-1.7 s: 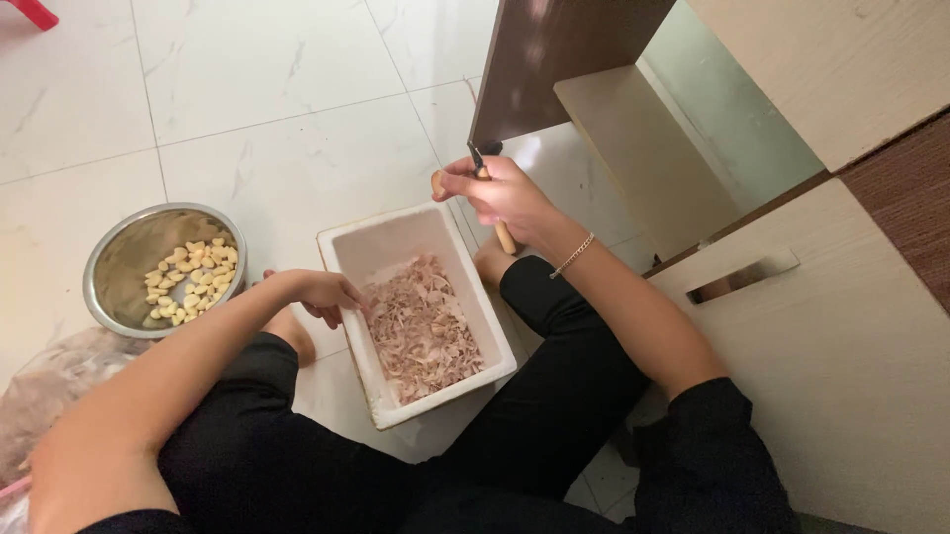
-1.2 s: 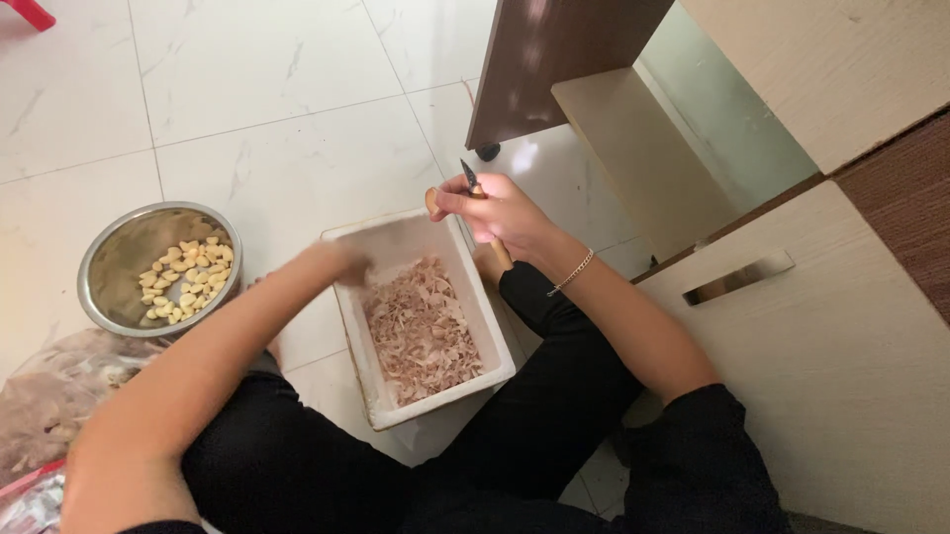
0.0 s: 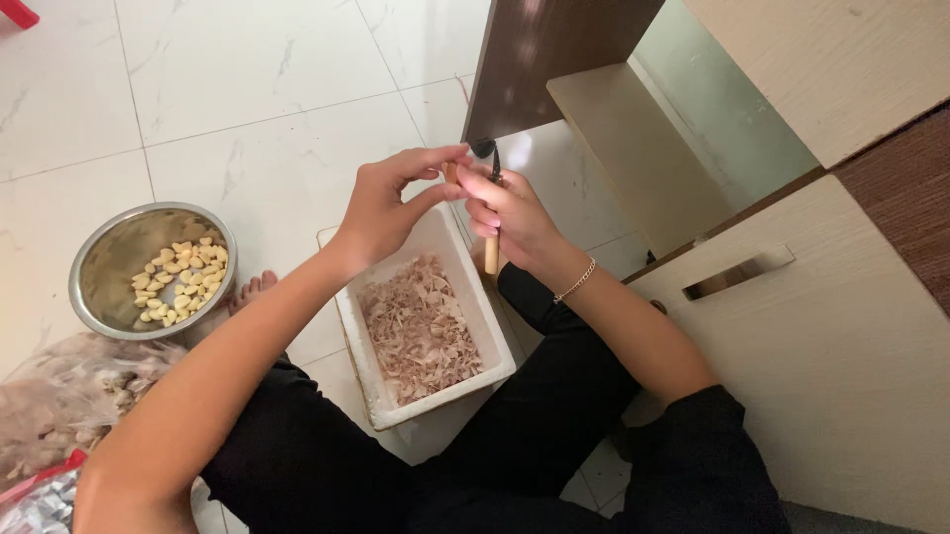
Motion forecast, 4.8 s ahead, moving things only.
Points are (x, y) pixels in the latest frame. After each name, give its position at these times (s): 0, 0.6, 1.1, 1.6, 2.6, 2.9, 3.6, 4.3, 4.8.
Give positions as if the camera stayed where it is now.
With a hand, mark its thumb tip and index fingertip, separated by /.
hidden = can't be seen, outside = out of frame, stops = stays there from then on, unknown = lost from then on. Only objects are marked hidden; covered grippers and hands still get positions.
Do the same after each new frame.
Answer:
small knife with wooden handle: (493, 208) (501, 172) (476, 185) (475, 191) (469, 199) (467, 199) (469, 196) (468, 194) (470, 188)
garlic clove: (451, 174) (440, 167) (434, 157) (433, 163) stops
left hand: (463, 187)/(466, 144) (434, 165)/(443, 126) (436, 164)/(441, 143) (426, 155)/(440, 136) (417, 153)/(435, 140) (422, 156)/(435, 142) (432, 171)/(444, 153) (441, 184)/(439, 156) (448, 183)/(440, 155)
right hand: (459, 173)/(453, 176) (492, 161)/(470, 153) (472, 191)/(464, 160) (470, 197)/(460, 161) (473, 192)/(452, 166) (474, 194)/(450, 168) (477, 192)/(449, 168) (471, 195)/(443, 174) (475, 190)/(449, 168)

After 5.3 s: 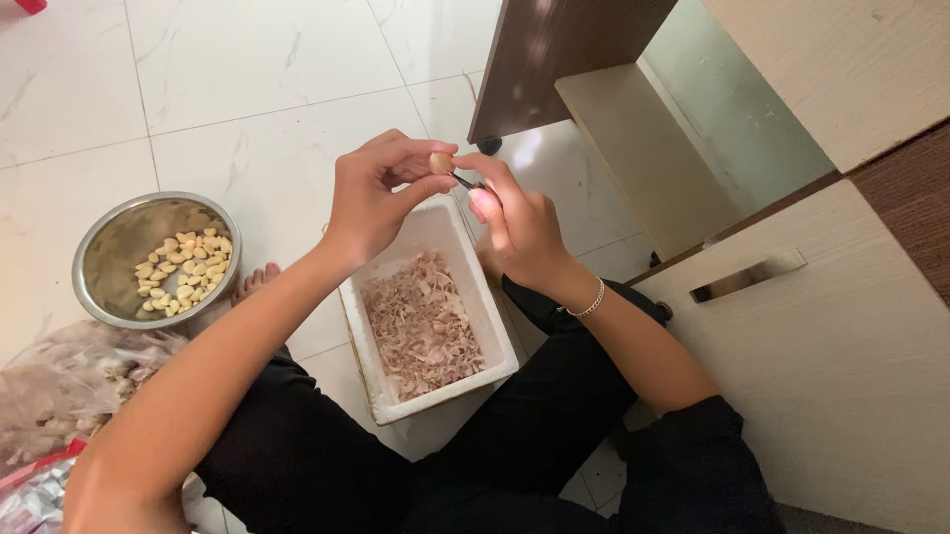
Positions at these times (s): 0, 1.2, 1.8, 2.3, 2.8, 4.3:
small knife with wooden handle: (478, 190) (482, 183) (481, 185) (488, 197) (495, 200) (443, 258)
right hand: (485, 192)/(462, 163) (491, 186)/(462, 162) (490, 182)/(461, 160) (491, 177)/(467, 162) (498, 180)/(471, 165) (424, 271)/(428, 264)

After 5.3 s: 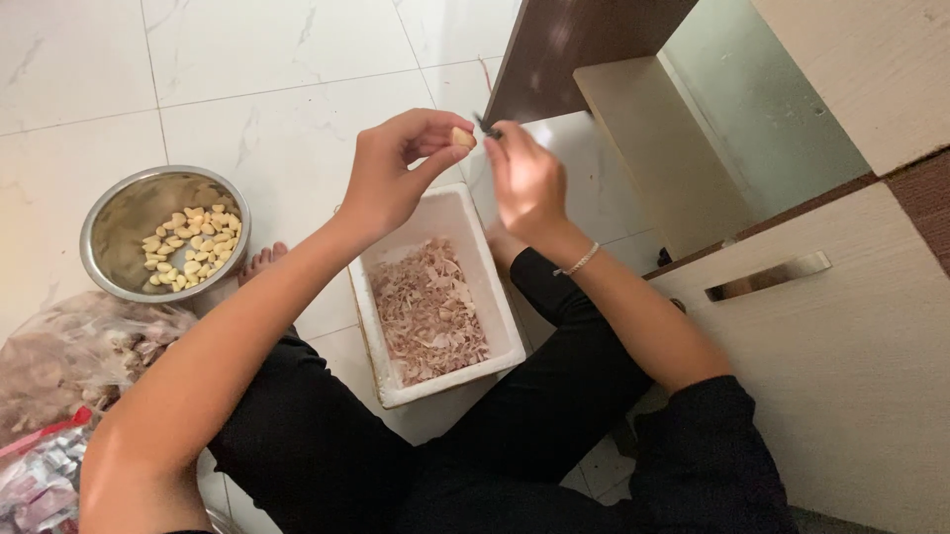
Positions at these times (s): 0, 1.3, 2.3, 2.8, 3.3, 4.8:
small knife with wooden handle: (491, 135) (502, 166) (538, 139) (483, 211) (455, 247) (508, 160)
left hand: (467, 150)/(469, 122) (471, 147)/(474, 131) (465, 143)/(474, 124) (453, 135)/(460, 110) (459, 140)/(461, 115) (473, 148)/(477, 124)
right hand: (488, 139)/(492, 129) (507, 174)/(488, 137) (543, 152)/(527, 117) (466, 273)/(430, 265) (461, 254)/(456, 247) (514, 162)/(489, 132)

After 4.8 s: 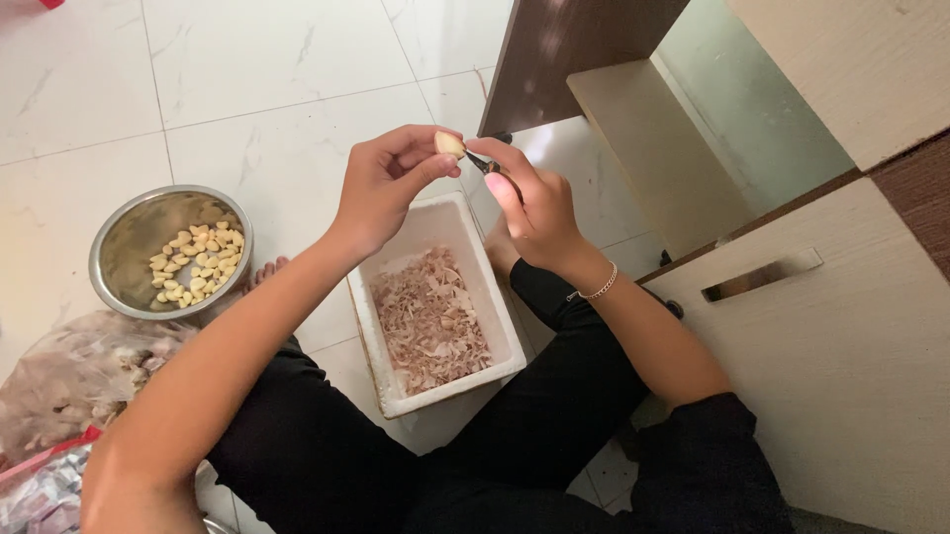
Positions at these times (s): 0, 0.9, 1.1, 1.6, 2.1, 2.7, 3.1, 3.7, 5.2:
small knife with wooden handle: (491, 169) (488, 170) (485, 173) (489, 184) (484, 177) (482, 176) (492, 169) (476, 207) (442, 282)
left hand: (456, 158)/(459, 135) (456, 150)/(464, 133) (454, 152)/(463, 132) (449, 152)/(463, 125) (451, 152)/(452, 112) (454, 159)/(455, 120) (455, 164)/(460, 122) (440, 161)/(445, 127) (451, 164)/(454, 139)
right hand: (498, 170)/(471, 142) (495, 173)/(473, 136) (492, 172)/(474, 140) (495, 169)/(474, 144) (490, 169)/(470, 147) (488, 169)/(467, 146) (498, 164)/(477, 138) (486, 204)/(462, 201) (448, 292)/(448, 272)

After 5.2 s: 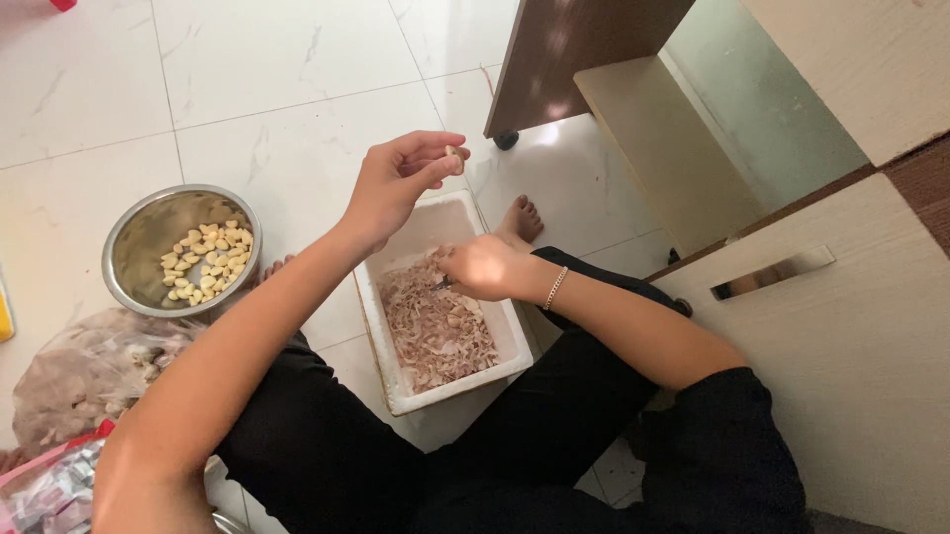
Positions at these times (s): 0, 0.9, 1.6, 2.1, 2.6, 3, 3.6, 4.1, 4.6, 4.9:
small knife with wooden handle: (448, 280) (496, 180) stops
right hand: (454, 291)/(455, 271) (498, 186)/(494, 152) (498, 186)/(490, 149) (500, 190)/(488, 155) (504, 189)/(487, 153) (499, 183)/(476, 150) (508, 182)/(488, 146) stops

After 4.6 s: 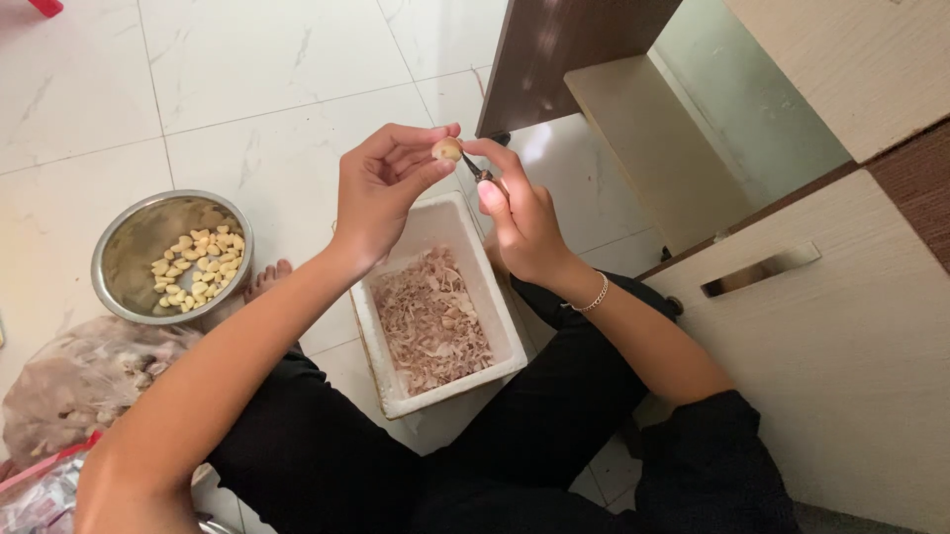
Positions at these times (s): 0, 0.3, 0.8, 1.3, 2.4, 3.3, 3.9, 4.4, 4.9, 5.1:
small knife with wooden handle: (484, 177) (485, 178) (483, 175) (486, 172) (486, 175) (444, 262) (436, 246) (483, 149) (483, 178) (481, 180)
garlic clove: (447, 150) (448, 152) (448, 150) (448, 148) (442, 142) (427, 135) (432, 140) (427, 130) (446, 144) (449, 148)
left hand: (457, 165)/(446, 135) (458, 169)/(447, 135) (459, 164)/(447, 133) (456, 161)/(448, 128) (452, 150)/(446, 120) (427, 138)/(428, 113) (432, 142)/(435, 117) (426, 135)/(433, 112) (448, 158)/(448, 118) (452, 157)/(454, 121)
right hand: (495, 185)/(473, 145) (493, 186)/(472, 145) (492, 184)/(471, 149) (491, 179)/(471, 145) (493, 180)/(472, 147) (439, 275)/(433, 265) (436, 258)/(439, 247) (480, 153)/(466, 165) (490, 187)/(481, 148) (490, 190)/(479, 150)

